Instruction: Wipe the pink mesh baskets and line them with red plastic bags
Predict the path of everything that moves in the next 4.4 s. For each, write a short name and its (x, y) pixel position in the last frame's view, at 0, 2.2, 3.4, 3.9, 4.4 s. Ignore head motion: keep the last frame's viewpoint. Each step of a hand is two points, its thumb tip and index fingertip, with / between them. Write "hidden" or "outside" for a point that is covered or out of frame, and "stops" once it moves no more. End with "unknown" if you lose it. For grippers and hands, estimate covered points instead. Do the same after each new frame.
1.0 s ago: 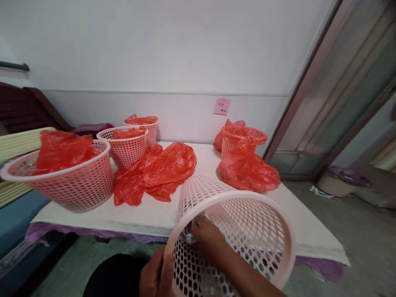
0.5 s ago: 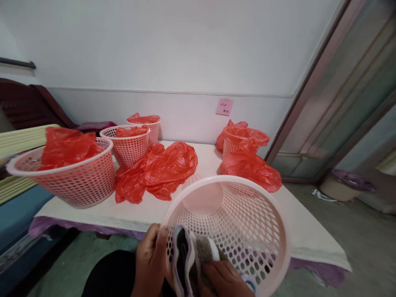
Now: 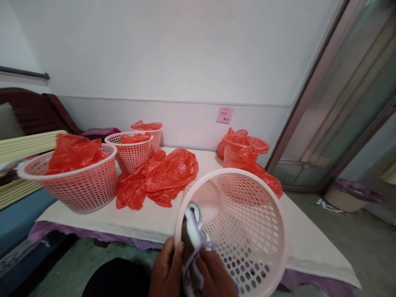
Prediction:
pink mesh basket: (230, 228) (229, 230) (238, 244) (234, 240) (231, 231)
brown and white striped cloth: (194, 246) (197, 256) hidden hidden (200, 252)
left hand: (179, 239)/(179, 252) (183, 217)/(176, 234) (187, 254)/(186, 267) (181, 221)/(177, 236) (183, 236)/(180, 252)

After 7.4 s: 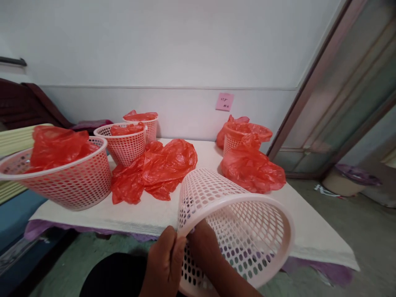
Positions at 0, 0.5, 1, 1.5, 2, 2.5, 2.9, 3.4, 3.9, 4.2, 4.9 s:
pink mesh basket: (230, 229) (229, 231) (224, 226) (224, 234) (224, 229) (224, 213) (219, 234) (225, 239) (218, 233) (217, 231) (211, 208)
brown and white striped cloth: (189, 234) (194, 228) (196, 243) (199, 264) (199, 259) (198, 247) (201, 230) (209, 224) (190, 262) (218, 256) (191, 239)
left hand: (178, 239)/(178, 251) (175, 235)/(172, 249) (172, 212)/(167, 229) (181, 199)/(170, 215) (193, 199)/(180, 211) (185, 220)/(178, 236) (177, 233)/(168, 251) (184, 230)/(172, 250) (180, 207)/(169, 223) (179, 205)/(168, 221) (173, 219)/(169, 237)

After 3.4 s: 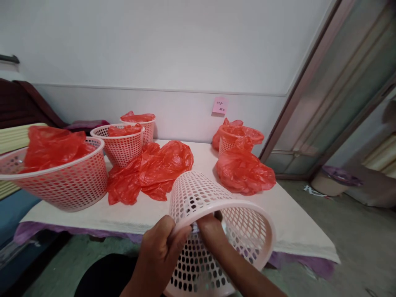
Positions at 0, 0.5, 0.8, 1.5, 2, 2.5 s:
pink mesh basket: (218, 233) (211, 228) (210, 226) (205, 205) (198, 231) (204, 235)
brown and white striped cloth: (204, 223) (186, 259) (212, 252) (187, 236) (190, 226) (205, 222)
left hand: (180, 227)/(169, 244) (176, 205)/(166, 220) (175, 203)/(165, 218) (170, 216)/(166, 234) (164, 210)/(155, 227) (175, 206)/(167, 222)
right hand: (200, 219)/(194, 213) (196, 277)/(189, 271) (210, 263)/(216, 269) (179, 256)/(177, 248) (204, 230)/(199, 231) (210, 232)/(204, 233)

